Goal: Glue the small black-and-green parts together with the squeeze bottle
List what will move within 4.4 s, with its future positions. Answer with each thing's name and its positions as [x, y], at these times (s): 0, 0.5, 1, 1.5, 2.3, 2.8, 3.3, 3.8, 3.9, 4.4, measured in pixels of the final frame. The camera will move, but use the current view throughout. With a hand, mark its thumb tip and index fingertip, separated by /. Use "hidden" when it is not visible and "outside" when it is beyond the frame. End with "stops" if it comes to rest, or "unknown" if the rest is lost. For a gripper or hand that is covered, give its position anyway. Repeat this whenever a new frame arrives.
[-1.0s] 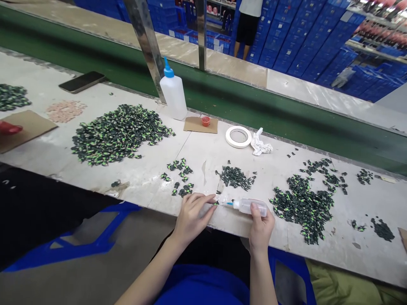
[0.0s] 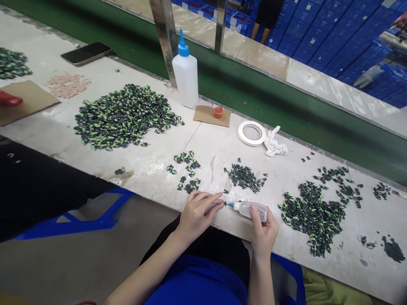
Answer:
small squeeze bottle with blue tip: [251, 210] [251, 210] [260, 213] [273, 200] stops
black-and-green part: [225, 203] [225, 203] [225, 203] [224, 206] [223, 205] [234, 215] [238, 222] [240, 235] [241, 236] [244, 237]
tiny black piece: [242, 205] [242, 205] [242, 205] [242, 205] [246, 210] [237, 215] [239, 223] [242, 235] [243, 237] [245, 238]
left hand: [221, 202]/[225, 193] [221, 202]/[225, 194] [221, 202]/[223, 202] [221, 206]/[224, 205] [219, 206]/[224, 203] [228, 213]/[234, 213] [233, 223]/[240, 224] [235, 233]/[239, 234] [236, 235]/[239, 236] [238, 236]/[240, 235]
right hand: [252, 206]/[250, 212] [253, 205]/[250, 213] [264, 209]/[260, 212] [261, 200]/[280, 198] [250, 212]/[241, 209] [238, 220]/[234, 215] [240, 226]/[242, 219] [244, 239]/[254, 225] [243, 240]/[257, 226] [244, 244]/[261, 225]

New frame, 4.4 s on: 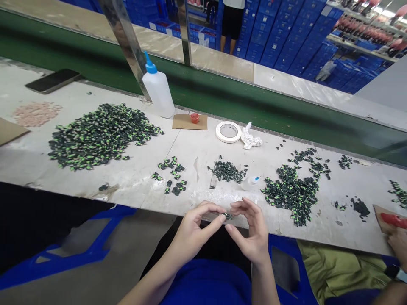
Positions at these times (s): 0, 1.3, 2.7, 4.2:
small squeeze bottle with blue tip: [251, 182] [251, 182] [242, 197] [240, 196]
left hand: [223, 216]/[225, 215] [190, 188]/[192, 182] [213, 196]/[216, 194] [212, 195]/[216, 195]
right hand: [229, 222]/[239, 202] [275, 197]/[283, 189] [242, 195]/[242, 200] [242, 193]/[242, 201]

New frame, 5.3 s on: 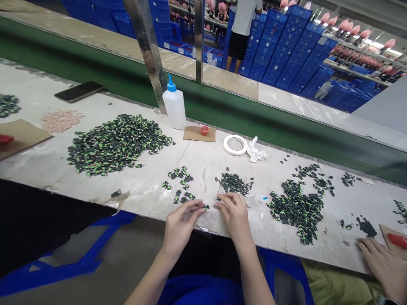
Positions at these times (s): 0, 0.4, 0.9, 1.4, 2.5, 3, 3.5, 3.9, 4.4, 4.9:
small squeeze bottle with blue tip: [258, 202] [258, 202] [258, 202] [258, 202] [258, 202] [258, 202] [258, 202] [258, 202] [261, 207] [249, 211]
black-and-green part: [207, 207] [210, 207] [221, 207] [230, 214] [237, 230] [239, 231] [242, 234] hidden hidden hidden
tiny black piece: [219, 199] [221, 198] [230, 224] [232, 214] [238, 230] [240, 231] [243, 234] hidden hidden hidden
left hand: [203, 208]/[203, 204] [209, 209]/[208, 206] [221, 211]/[217, 205] [227, 217]/[227, 212] [233, 232]/[231, 212] [234, 230]/[233, 200] [240, 232]/[241, 207] [193, 198]/[201, 196] [215, 206]/[222, 203] [219, 207]/[221, 205]
right hand: [219, 201]/[215, 199] [223, 199]/[219, 202] [228, 222]/[231, 224] [237, 214]/[233, 213] [239, 232]/[242, 222] [242, 233]/[244, 218] [246, 233]/[247, 220] [277, 214]/[286, 208] [250, 208]/[258, 206] [252, 209]/[249, 215]

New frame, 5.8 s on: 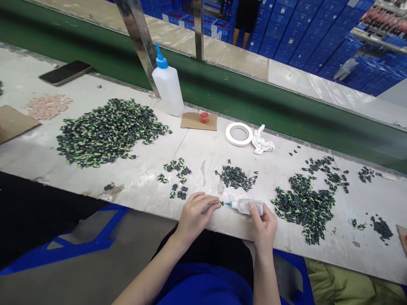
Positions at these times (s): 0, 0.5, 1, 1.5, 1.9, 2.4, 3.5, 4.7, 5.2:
small squeeze bottle with blue tip: [247, 207] [246, 207] [260, 208] [269, 197] stops
black-and-green part: [221, 203] [221, 204] [222, 204] [221, 205] [221, 205] [220, 206] [233, 219] [241, 230] [245, 235]
tiny black piece: hidden hidden hidden hidden hidden [231, 206] [235, 220] [243, 232] [247, 237]
left hand: [219, 203]/[220, 204] [219, 202]/[220, 204] [219, 203]/[220, 203] [221, 197]/[222, 196] [225, 184]/[231, 187] [222, 205]/[226, 197] [231, 222]/[233, 220] [238, 230]/[246, 232] [243, 234]/[245, 238]
right hand: [251, 203]/[250, 214] [250, 204]/[249, 214] [266, 207]/[263, 212] [258, 198]/[277, 195] [254, 216]/[262, 213] [235, 207]/[231, 206] [237, 225]/[239, 216] [247, 231]/[246, 230] [247, 236]/[255, 229]

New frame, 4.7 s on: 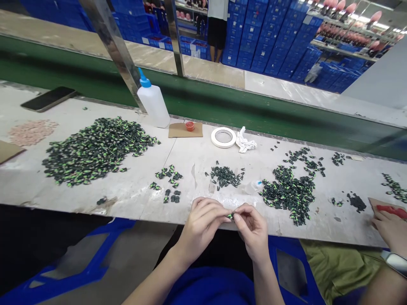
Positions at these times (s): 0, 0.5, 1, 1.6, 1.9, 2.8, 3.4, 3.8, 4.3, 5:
small squeeze bottle with blue tip: [254, 186] [254, 186] [254, 186] [254, 186] [251, 187] [260, 203] [239, 202] [225, 199] stops
black-and-green part: [230, 216] [234, 218] [240, 217] hidden hidden hidden hidden hidden hidden hidden
tiny black piece: [232, 216] [235, 218] [241, 217] hidden hidden hidden hidden hidden hidden hidden
left hand: [227, 215]/[234, 215] [230, 216]/[234, 221] [238, 215]/[241, 216] [172, 195]/[187, 193] [180, 188]/[187, 187] [198, 195]/[206, 200] [201, 202]/[204, 202] stops
right hand: [235, 215]/[235, 215] [236, 219]/[240, 210] [241, 216]/[242, 210] [253, 194]/[265, 183] [245, 188]/[253, 183] [265, 203]/[259, 198] [240, 199]/[238, 204] [225, 197]/[226, 203] stops

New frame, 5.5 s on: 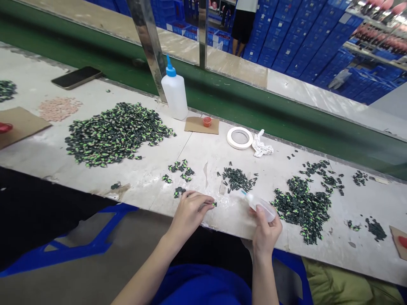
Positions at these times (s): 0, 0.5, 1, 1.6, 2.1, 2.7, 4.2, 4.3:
small squeeze bottle with blue tip: [261, 206] [270, 202] stops
black-and-green part: [215, 204] [220, 205] [220, 205] [221, 205] [227, 213] [237, 224] [249, 229] [251, 228]
tiny black piece: hidden [219, 175] [227, 207] [229, 208] [229, 214] [239, 225] [251, 230] [253, 229]
left hand: [212, 203]/[214, 205] [214, 176]/[219, 173] [224, 202]/[226, 205] [219, 205]/[223, 205] [226, 214]/[229, 213] [233, 225]/[233, 208] [244, 231]/[242, 222] [246, 231]/[243, 224]
right hand: [257, 205]/[259, 205] [260, 204]/[284, 203] [230, 215]/[235, 207] [234, 208]/[230, 209] [232, 214]/[231, 215] [241, 230]/[244, 225] [258, 230]/[262, 227] [258, 230]/[263, 228]

